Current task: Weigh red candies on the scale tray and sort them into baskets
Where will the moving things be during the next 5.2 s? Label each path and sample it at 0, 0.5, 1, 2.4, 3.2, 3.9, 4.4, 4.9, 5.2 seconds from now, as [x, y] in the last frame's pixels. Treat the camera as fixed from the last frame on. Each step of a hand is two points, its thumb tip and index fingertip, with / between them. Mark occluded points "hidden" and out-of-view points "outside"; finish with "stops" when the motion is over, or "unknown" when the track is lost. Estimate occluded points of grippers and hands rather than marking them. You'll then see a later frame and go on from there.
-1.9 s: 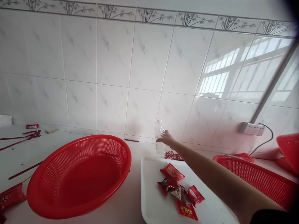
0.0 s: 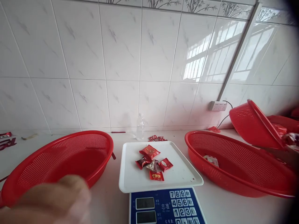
red candy with round white label: [165, 164] [165, 164] [165, 159] [173, 168] [170, 166] [172, 160] [171, 167] [172, 167] [171, 165]

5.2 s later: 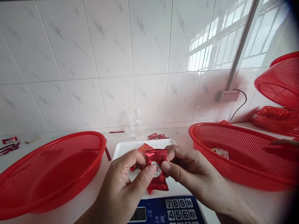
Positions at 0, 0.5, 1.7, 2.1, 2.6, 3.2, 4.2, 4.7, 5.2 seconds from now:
red candy with round white label: [156, 169] [158, 159] [170, 172] [167, 181] [162, 180] [164, 179] [163, 169] stops
red candy with yellow lettering: [149, 190] hidden hidden hidden hidden hidden [151, 188] [153, 164] [158, 170]
left hand: [154, 160]/[149, 177] [164, 167]/[165, 173] [165, 183]/[160, 205] [163, 187]/[164, 199] [157, 185]/[169, 177] [159, 187]/[167, 185] [156, 197]/[156, 199] [153, 161]/[152, 164] [161, 165]/[155, 163]
right hand: [159, 161]/[165, 171] [161, 152]/[168, 164] [166, 174]/[166, 178] [173, 178]/[173, 179] [170, 183]/[171, 183] [169, 185]/[173, 189] [161, 157]/[154, 153] [155, 156]/[151, 162] [165, 164]/[170, 183]

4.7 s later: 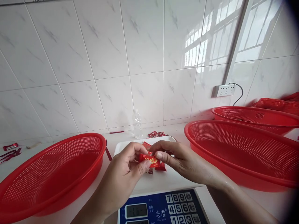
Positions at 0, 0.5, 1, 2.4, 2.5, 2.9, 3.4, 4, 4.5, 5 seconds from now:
red candy with yellow lettering: [151, 161] [152, 165] [158, 172] [151, 165] [154, 164] hidden [152, 163] hidden hidden hidden
left hand: [151, 159]/[150, 161] [156, 161]/[152, 160] [155, 170]/[149, 191] [153, 168]/[155, 166] [154, 170]/[157, 168] [156, 177]/[160, 178] [139, 157]/[142, 148] [148, 170]/[149, 163] [147, 171]/[152, 178] [152, 178]/[157, 179]
right hand: [152, 153]/[149, 160] [160, 161]/[167, 178] [163, 179]/[171, 196] [159, 170]/[161, 173] [157, 175]/[161, 174] [162, 182]/[163, 183] [168, 165]/[159, 175] [165, 174]/[163, 175] [166, 179]/[162, 180] [160, 180]/[160, 182]

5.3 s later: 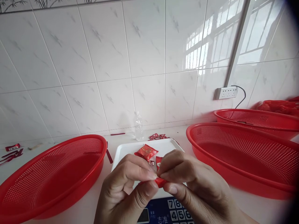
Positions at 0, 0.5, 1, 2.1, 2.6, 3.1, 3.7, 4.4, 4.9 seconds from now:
red candy with yellow lettering: [160, 182] [164, 173] [159, 181] [159, 184] stops
dark red and black candy: hidden hidden [145, 173] [137, 163] [136, 166] [145, 162] [149, 158] [147, 173] [146, 179]
left hand: [152, 178]/[157, 183] [151, 169]/[154, 167] [150, 179]/[154, 171] [136, 152]/[142, 149] [118, 156]/[129, 150] [140, 156]/[148, 169] [151, 160]/[154, 160] [153, 177]/[148, 169] [150, 182]/[145, 175]
right hand: [166, 186]/[166, 196] [167, 159]/[165, 169] [163, 178]/[153, 175] [203, 147]/[200, 141] [135, 156]/[143, 167] [148, 150]/[151, 167] [152, 159]/[149, 155] [154, 179]/[153, 177] [156, 183]/[155, 187]

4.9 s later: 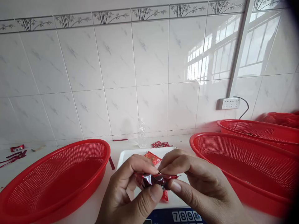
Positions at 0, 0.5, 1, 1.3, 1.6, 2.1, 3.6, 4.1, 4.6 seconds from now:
dark red and black candy: [156, 180] [151, 181] [148, 180] [155, 169] [155, 174] [156, 165] [159, 174] [163, 181] [165, 183]
left hand: [160, 184]/[155, 177] [159, 181]/[158, 177] [154, 176]/[158, 180] [151, 171]/[147, 155] [156, 172]/[151, 158] [161, 169]/[161, 161] [163, 179]/[161, 162] [163, 190]/[164, 181] [161, 187]/[162, 191]
right hand: [166, 184]/[165, 188] [162, 179]/[165, 188] [161, 182]/[170, 199] [165, 165]/[172, 179] [160, 169]/[165, 178] [161, 162]/[166, 175] [168, 183]/[168, 174] [172, 195]/[174, 185] [177, 192]/[179, 187]

